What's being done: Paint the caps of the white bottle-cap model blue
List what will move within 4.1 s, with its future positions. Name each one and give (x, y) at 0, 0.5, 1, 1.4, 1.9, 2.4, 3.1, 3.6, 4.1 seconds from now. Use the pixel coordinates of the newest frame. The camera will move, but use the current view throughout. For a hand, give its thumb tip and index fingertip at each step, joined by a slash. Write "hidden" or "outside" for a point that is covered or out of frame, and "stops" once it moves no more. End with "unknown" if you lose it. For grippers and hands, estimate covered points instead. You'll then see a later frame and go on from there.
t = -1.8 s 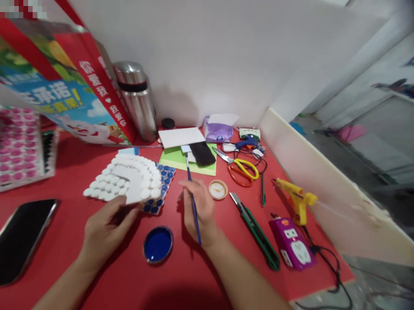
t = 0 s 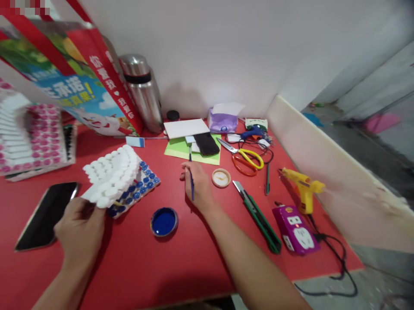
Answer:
white bottle-cap model: (120, 179) (121, 180) (130, 174) (138, 169) (139, 170) (139, 172) (137, 179) (127, 183) (119, 181)
left hand: (108, 200)/(101, 202) (107, 199)/(92, 199) unknown

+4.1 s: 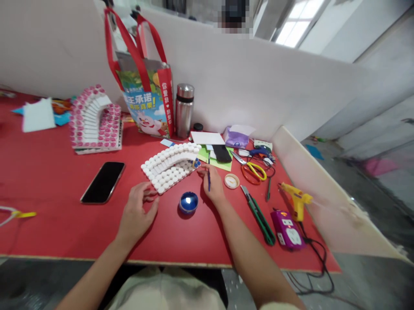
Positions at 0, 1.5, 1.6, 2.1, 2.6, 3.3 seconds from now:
blue paintbrush: (209, 173) (227, 202) (227, 203) (228, 204) (230, 201) (225, 197)
small jar of blue paint: (188, 203) (191, 189) stops
left hand: (157, 198)/(152, 184) (189, 196)/(183, 181) stops
right hand: (205, 172)/(201, 167) (223, 198)/(220, 188) (224, 199)/(221, 189) (232, 202)/(224, 191) (231, 200)/(225, 189) (230, 196)/(219, 185)

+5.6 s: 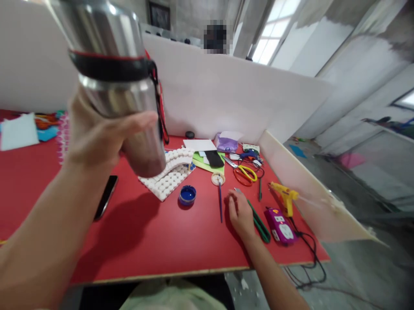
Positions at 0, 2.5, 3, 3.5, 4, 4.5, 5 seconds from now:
steel thermos body: (129, 112) hidden hidden (156, 213) (167, 209) (173, 211) (177, 211)
steel thermos lid with red lining: (100, 26) (138, 211) (139, 201) (205, 207) (199, 212) stops
right hand: (232, 198)/(227, 193) (135, 243)/(110, 225) (150, 213)/(118, 212) (195, 232)/(206, 184) (193, 228)/(203, 191) (194, 229)/(204, 193) (195, 227)/(204, 195)

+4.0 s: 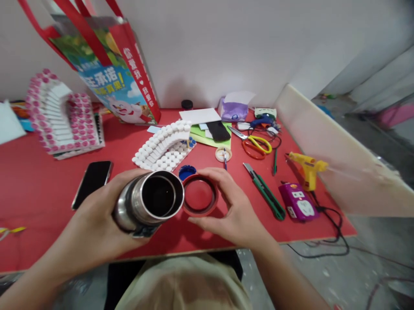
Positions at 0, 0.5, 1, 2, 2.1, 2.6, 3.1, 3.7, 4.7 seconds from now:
steel thermos body: (146, 203) (154, 204) (160, 202) (160, 201) (160, 201) (154, 189) (135, 177) (141, 175) (142, 176)
steel thermos lid with red lining: (199, 195) (202, 195) (204, 194) (200, 193) (200, 193) (200, 180) (200, 167) (197, 165) hidden
left hand: (153, 220)/(150, 175) (153, 215)/(159, 175) (158, 216)/(163, 180) (154, 215)/(164, 182) (155, 215)/(163, 182) (160, 204)/(156, 167) (153, 191)/(131, 157) (156, 191)/(137, 154) (158, 193)/(138, 154)
right hand: (187, 219)/(198, 174) (190, 217)/(200, 176) (193, 213)/(202, 177) (190, 212)/(199, 178) (190, 212)/(198, 178) (188, 200)/(199, 163) (193, 181)/(198, 155) (195, 178)/(191, 154) (181, 174)/(171, 171)

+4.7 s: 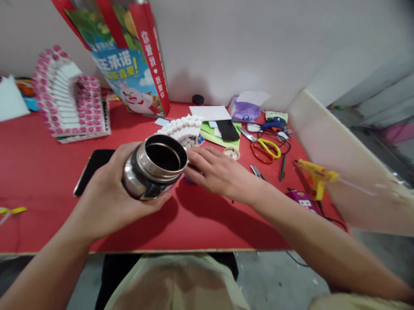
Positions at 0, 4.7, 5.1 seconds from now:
steel thermos body: (153, 169) (178, 84) (177, 85)
left hand: (168, 188)/(151, 145) (188, 83)/(163, 57) (172, 154)/(159, 129)
right hand: (192, 171)/(181, 166) (251, 158)/(244, 149) (240, 177)/(227, 173)

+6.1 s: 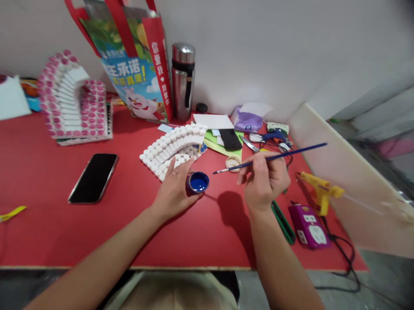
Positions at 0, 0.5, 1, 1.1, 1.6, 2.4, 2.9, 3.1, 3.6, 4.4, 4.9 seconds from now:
white bottle-cap model: (173, 151) (173, 151) (173, 151) (173, 151) (173, 151) (176, 153) (177, 152) (177, 153) (178, 153) (178, 154) (178, 159)
blue paintbrush: (268, 158) (237, 165) (228, 171) (227, 173) (222, 173) (225, 158) (221, 162) (222, 162) (224, 160) (230, 153) (228, 154)
left hand: (202, 191)/(198, 157) (201, 197)/(195, 160) (199, 197)/(196, 161) (200, 199)/(195, 161) (171, 176)/(173, 159) (153, 144)/(151, 136) (172, 155)/(158, 137) (172, 158)/(158, 137) (171, 157)/(158, 138) (170, 159)/(158, 137) (170, 163)/(162, 141)
right hand: (259, 155)/(251, 162) (225, 167)/(220, 172) (218, 172)/(215, 177) (217, 173)/(215, 177) (214, 172)/(212, 178) (223, 150)/(223, 159) (221, 152)/(222, 161) (222, 151)/(222, 160) (224, 147)/(225, 158) (232, 144)/(228, 152) (220, 151)/(218, 157)

